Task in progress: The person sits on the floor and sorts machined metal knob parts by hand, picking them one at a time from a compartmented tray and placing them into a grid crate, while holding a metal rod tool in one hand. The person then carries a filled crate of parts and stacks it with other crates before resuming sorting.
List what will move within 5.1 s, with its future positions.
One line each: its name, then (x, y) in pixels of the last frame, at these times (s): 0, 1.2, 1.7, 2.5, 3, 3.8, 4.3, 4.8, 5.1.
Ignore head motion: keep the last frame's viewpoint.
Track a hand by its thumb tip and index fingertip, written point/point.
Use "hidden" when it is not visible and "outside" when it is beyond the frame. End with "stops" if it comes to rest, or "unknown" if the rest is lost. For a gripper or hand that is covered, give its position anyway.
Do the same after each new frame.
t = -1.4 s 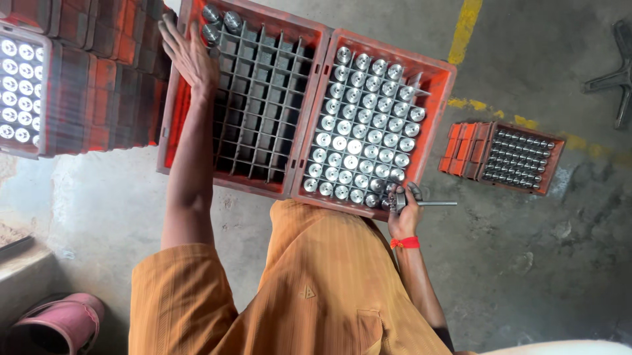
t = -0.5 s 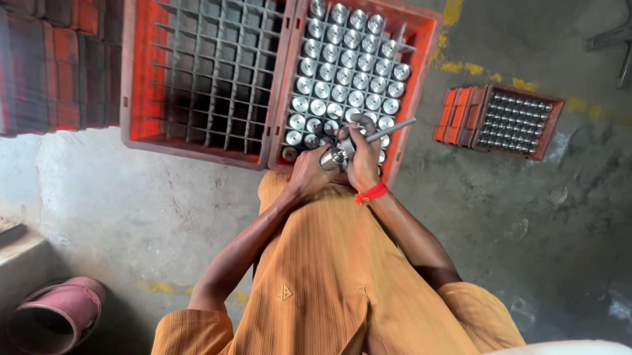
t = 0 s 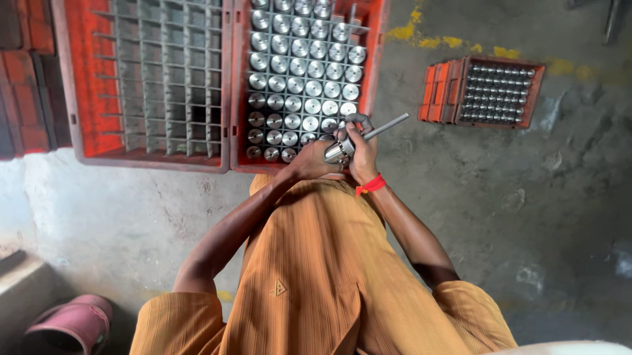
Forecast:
metal rod tool with ring head: (361, 137) (396, 151) (360, 160) (332, 136) (401, 132) (372, 158) (361, 165) (328, 125) (327, 141)
machined metal knob part: (334, 153) (343, 6) stops
machined metal knob part: outside outside outside (304, 156) (326, 75) (357, 29) stops
machined metal knob part: outside outside outside hidden hidden outside outside (280, 143) (303, 161)
left hand: (340, 169)/(337, 156) outside outside (315, 167)/(309, 156) (339, 83)/(324, 56) outside outside (291, 150)/(284, 139) (312, 173)/(306, 162)
right hand: (349, 123)/(349, 119) (408, 135)/(396, 137) (360, 145)/(349, 148) (310, 126)/(311, 119) (396, 114)/(398, 108) (366, 143)/(367, 137) (356, 150)/(355, 144) (311, 114)/(311, 106) (304, 132)/(303, 127)

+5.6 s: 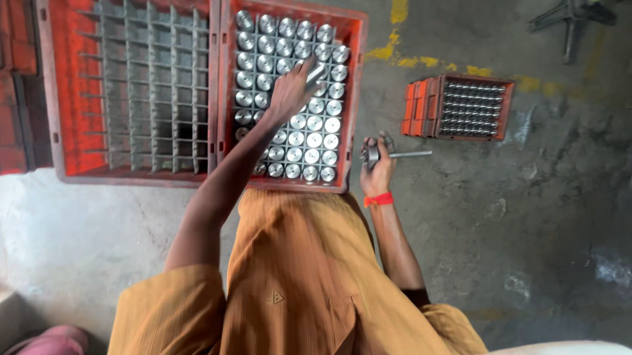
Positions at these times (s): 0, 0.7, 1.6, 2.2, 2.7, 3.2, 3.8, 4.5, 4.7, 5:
metal rod tool with ring head: (384, 155) (321, 173) (286, 180) (409, 151) (414, 138) hidden hidden hidden hidden hidden
red grid crate of metal parts: (289, 97) (286, 99) (283, 91) (337, 145) (337, 164) (369, 175) (452, 116) (489, 102) (496, 96) (489, 89)
machined metal knob part: (314, 74) (341, 35) hidden hidden hidden hidden hidden hidden hidden hidden
left hand: (328, 82)/(317, 48) (327, 133)/(315, 102) (249, 171)/(255, 166) (280, 163)/(258, 141) (264, 160)/(265, 168) (301, 202)/(297, 211) (421, 108)/(408, 108) (466, 86)/(446, 90) (462, 97)/(444, 100) (437, 149)/(424, 155)
right hand: (381, 135)/(382, 129) (314, 168)/(310, 174) (271, 160)/(264, 163) (390, 161)/(391, 161) (391, 145)/(398, 139) (425, 159)/(420, 139) (476, 116)/(483, 117) (514, 99)/(516, 107) (532, 84)/(523, 101) (487, 114)/(490, 125)

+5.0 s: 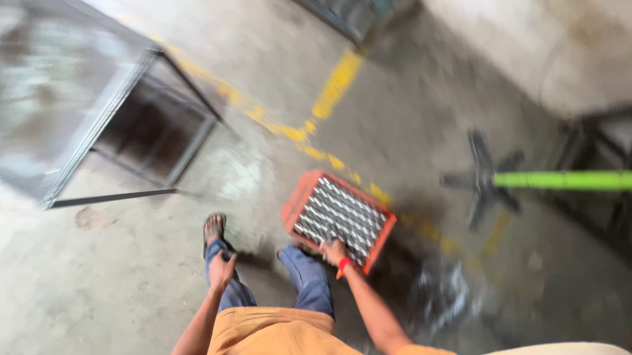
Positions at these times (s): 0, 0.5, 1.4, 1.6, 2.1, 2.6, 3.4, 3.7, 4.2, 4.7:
metal rod tool with ring head: hidden (232, 216) outside outside (89, 121) (114, 146) (77, 117) outside outside outside
red crate with grid dividers: outside outside outside outside outside (4, 58) outside stops
left hand: (241, 243)/(232, 244) (113, 305)/(115, 308) outside outside outside outside outside outside outside outside
right hand: (312, 231)/(314, 245) (201, 208)/(216, 222) outside outside (70, 113)/(91, 123) (95, 130)/(119, 138) (75, 85)/(80, 93) outside outside outside

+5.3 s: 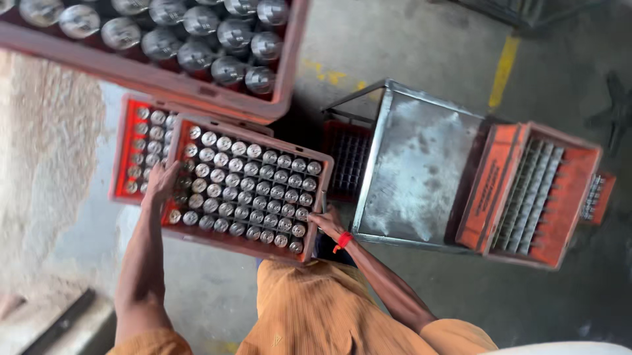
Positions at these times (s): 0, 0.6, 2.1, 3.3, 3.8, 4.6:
metal rod tool with ring head: (324, 207) (403, 242) (499, 259) (540, 201) (559, 203) (490, 232)
red grid crate of metal parts: (245, 189) (329, 221) (447, 180) (457, 189) (461, 205) (461, 205)
machined metal knob part: hidden hidden (455, 238) (455, 238) (455, 238) (434, 226)
left hand: (186, 156)/(181, 168) (278, 186)/(260, 183) (415, 164)/(412, 148) (383, 187)/(357, 200) (389, 203)/(388, 194) (412, 213)/(416, 211)
right hand: (300, 210)/(311, 212) (389, 248)/(389, 243) (512, 246)/(489, 248) (526, 203)/(527, 188) (556, 192)/(559, 184) (488, 220)/(476, 224)

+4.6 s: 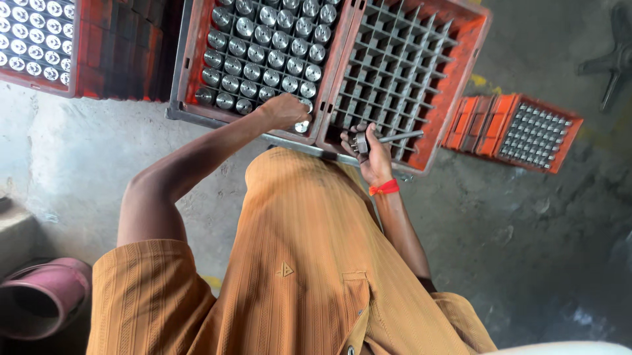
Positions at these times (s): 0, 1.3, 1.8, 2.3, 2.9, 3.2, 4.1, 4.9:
metal rod tool with ring head: (375, 141) (391, 141) (397, 128) (392, 136) (395, 130) (399, 135) (404, 142) (396, 128)
machined metal knob part: (301, 124) (380, 160) (329, 131) stops
machined metal knob part: (305, 106) (305, 106) (305, 106) (299, 107) (358, 127) (377, 148) (341, 141) (341, 141)
machined metal knob part: (308, 90) (308, 90) (308, 90) (308, 90) (308, 90) (308, 90) (308, 90) (352, 128)
left hand: (294, 119)/(303, 119) (376, 172)/(365, 161) (312, 142)/(321, 134) (295, 117)/(287, 96) (359, 132)/(349, 116) (372, 157)/(367, 141) (290, 108)/(287, 101) (356, 136)/(350, 121)
right hand: (372, 126)/(360, 131) (376, 133)/(374, 126) (389, 118)/(390, 112) (389, 121)/(377, 128) (383, 118)/(384, 112) (386, 122)/(387, 116) (418, 126)/(406, 131) (385, 115)/(386, 111)

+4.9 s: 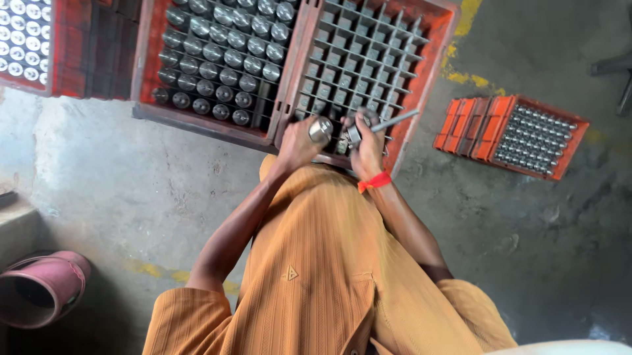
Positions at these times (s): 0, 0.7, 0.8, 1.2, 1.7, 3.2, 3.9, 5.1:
metal rod tool with ring head: (369, 130) (389, 138) (391, 138) (379, 150) (371, 154) (393, 152) (363, 143) (406, 146)
machined metal knob part: (320, 129) (336, 150) (335, 148) (328, 146) stops
machined metal knob part: (272, 72) (272, 72) (272, 72) (272, 72) (254, 73) (343, 151) stops
machined metal knob part: (275, 52) (275, 52) (275, 52) (275, 52) (275, 52) (275, 52) (296, 92) (352, 157)
left hand: (327, 138)/(321, 122) (332, 156)/(330, 141) (326, 155)/(329, 146) (264, 89)/(261, 79) (270, 84)/(257, 63) (272, 81)/(271, 76) (319, 100)/(313, 104) (340, 158)/(353, 155)
right hand: (358, 116)/(360, 112) (380, 122)/(381, 119) (381, 124)/(382, 121) (372, 137)/(372, 133) (363, 140)/(363, 137) (405, 136)/(394, 136) (353, 131)/(353, 126) (400, 134)/(401, 129)

